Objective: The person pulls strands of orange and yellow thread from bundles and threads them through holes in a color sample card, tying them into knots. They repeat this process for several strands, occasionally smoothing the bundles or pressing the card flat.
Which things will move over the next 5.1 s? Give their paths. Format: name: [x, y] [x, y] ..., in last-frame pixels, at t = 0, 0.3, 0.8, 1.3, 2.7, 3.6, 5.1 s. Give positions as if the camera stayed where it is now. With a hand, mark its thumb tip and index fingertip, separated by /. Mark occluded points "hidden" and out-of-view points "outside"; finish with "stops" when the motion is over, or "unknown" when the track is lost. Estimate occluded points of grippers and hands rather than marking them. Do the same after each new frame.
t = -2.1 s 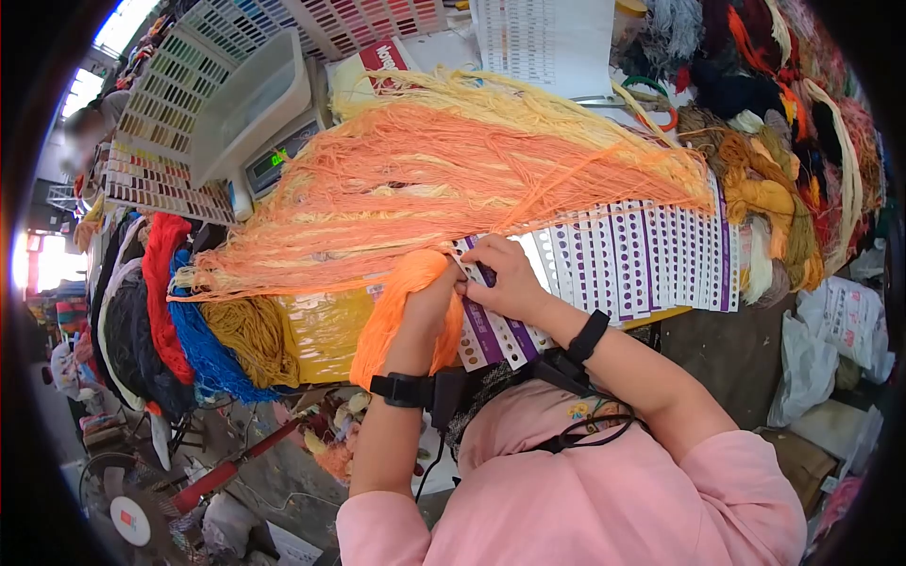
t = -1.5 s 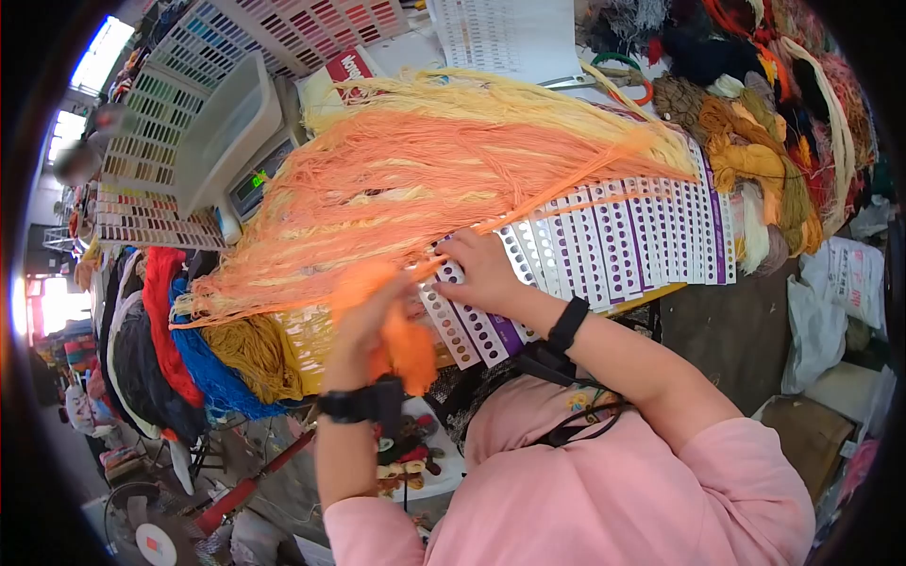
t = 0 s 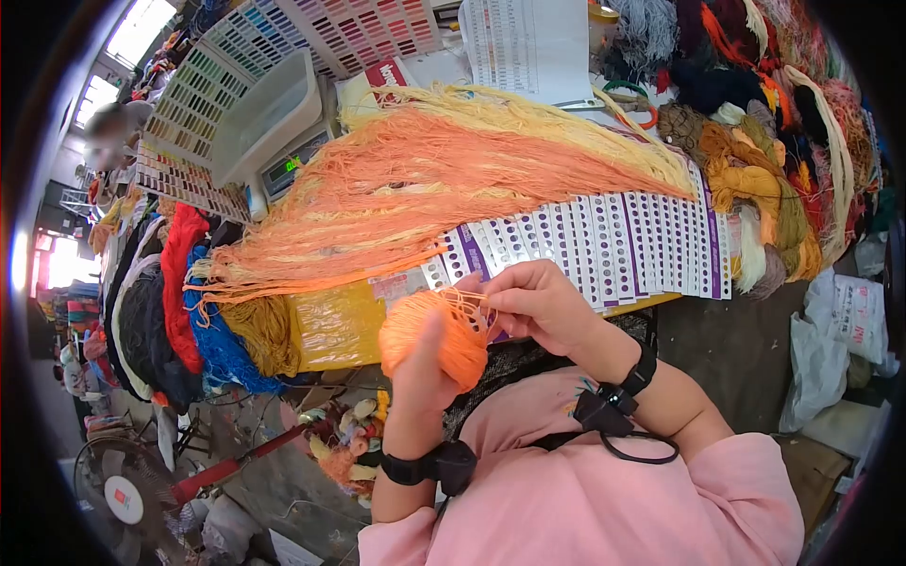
bright orange thread skein: [429, 335] [438, 337] [448, 331] [442, 330] [372, 365] [422, 256] [396, 312]
orange thread strands: [471, 299] [488, 300] [505, 287] [497, 296] [562, 263] [545, 165] [346, 265]
left hand: [432, 302]/[469, 281] [460, 306]/[487, 287] [443, 295]/[488, 276] [457, 300]/[482, 282] [274, 351]/[272, 362] [466, 250]/[470, 254] [388, 280]/[419, 269]
right hand: [492, 297]/[486, 301] [505, 305]/[495, 307] [489, 316]/[482, 320] [502, 307]/[498, 312] [677, 200]/[669, 202] [482, 254]/[488, 236] [475, 263]/[480, 256]

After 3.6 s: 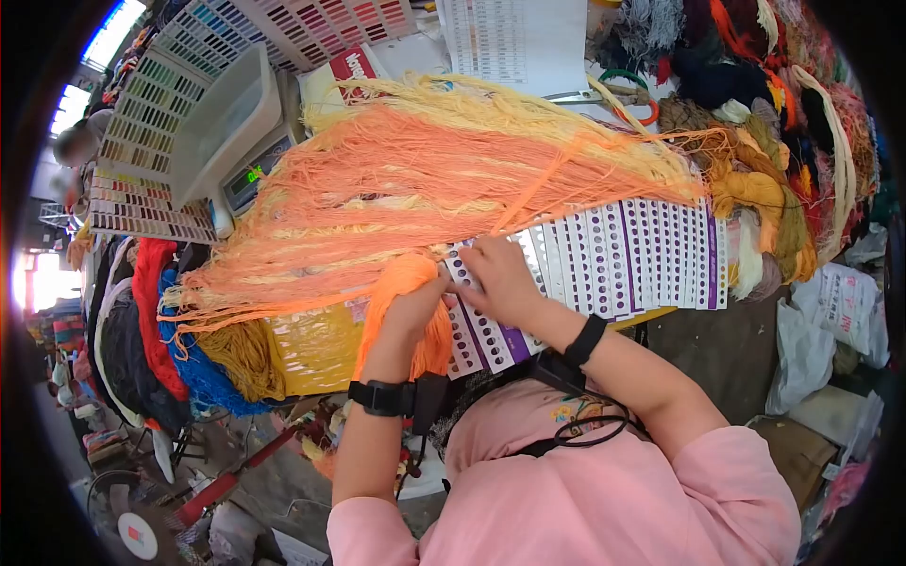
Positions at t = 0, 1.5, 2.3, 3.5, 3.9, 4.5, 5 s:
bright orange thread skein: [402, 283] [380, 365] [420, 385] [430, 394] [421, 389] [403, 392] [365, 351]
orange thread strands: [542, 184] [319, 317] hidden hidden hidden hidden hidden
orange thread strands: hidden hidden [463, 354] [477, 348] [461, 346] [494, 330] [599, 197]
left hand: [451, 274]/[455, 277] [367, 334]/[400, 312] [438, 356]/[464, 335] [425, 357]/[466, 322] [433, 357]/[455, 321] [355, 348]/[367, 356] [336, 293]/[350, 282]
right hand: [469, 279]/[474, 259] [462, 297]/[467, 288] [485, 356]/[464, 355] [468, 362]/[463, 362] [466, 355]/[457, 357] [547, 290]/[538, 291] [619, 181]/[602, 175]

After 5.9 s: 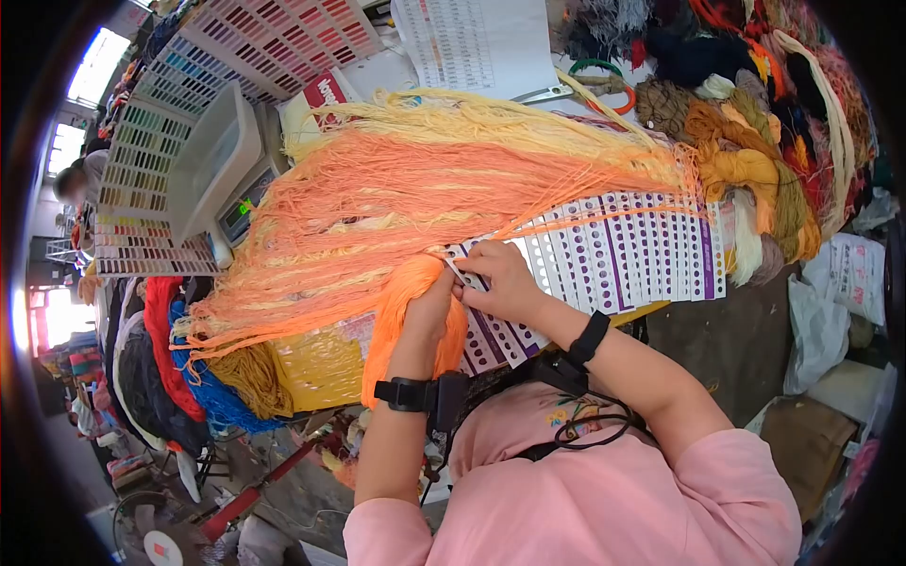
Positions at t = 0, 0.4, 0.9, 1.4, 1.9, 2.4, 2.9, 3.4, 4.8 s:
bright orange thread skein: [411, 283] [415, 327] [288, 398] [406, 386] [402, 403] [409, 404] [404, 404] [403, 406] [349, 410]
orange thread strands: [566, 221] [548, 226] [323, 311] hidden hidden hidden hidden hidden hidden
orange thread strands: hidden hidden hidden hidden [436, 365] [439, 356] [434, 359] [433, 371] [632, 149]
left hand: [451, 266]/[459, 272] [422, 278]/[429, 273] [199, 349]/[205, 343] [393, 351]/[437, 323] [415, 369]/[439, 342] [396, 371]/[433, 338] [408, 366]/[439, 338] [392, 369]/[436, 346] [293, 365]/[306, 347]
right hand: [465, 288]/[462, 264] [470, 272]/[465, 265] [456, 287]/[458, 258] [442, 347]/[445, 354] [456, 366]/[449, 367] [454, 355]/[445, 364] [440, 367]/[434, 373] [452, 373]/[435, 375] [655, 154]/[647, 150]

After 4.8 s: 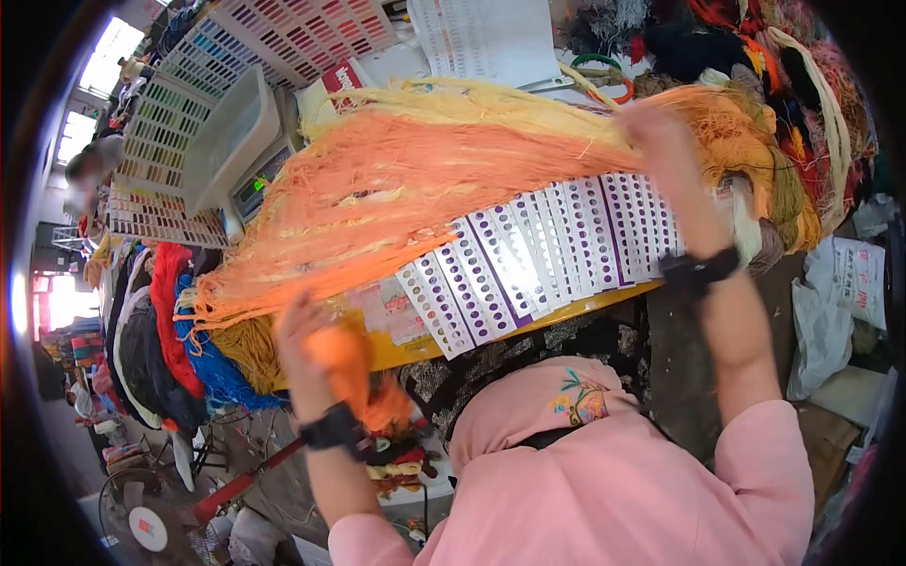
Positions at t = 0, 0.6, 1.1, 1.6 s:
bright orange thread skein: [347, 368] [430, 242] [429, 294] [299, 353]
orange thread strands: [623, 122] [572, 172] [568, 177] [350, 269]
left hand: [295, 318]/[310, 303] [471, 234]/[478, 243] [433, 235]/[438, 227] [228, 284]/[235, 280]
right hand: [645, 125]/[637, 122] [492, 249]/[491, 222] [494, 235]/[487, 225] [476, 246]/[480, 217]

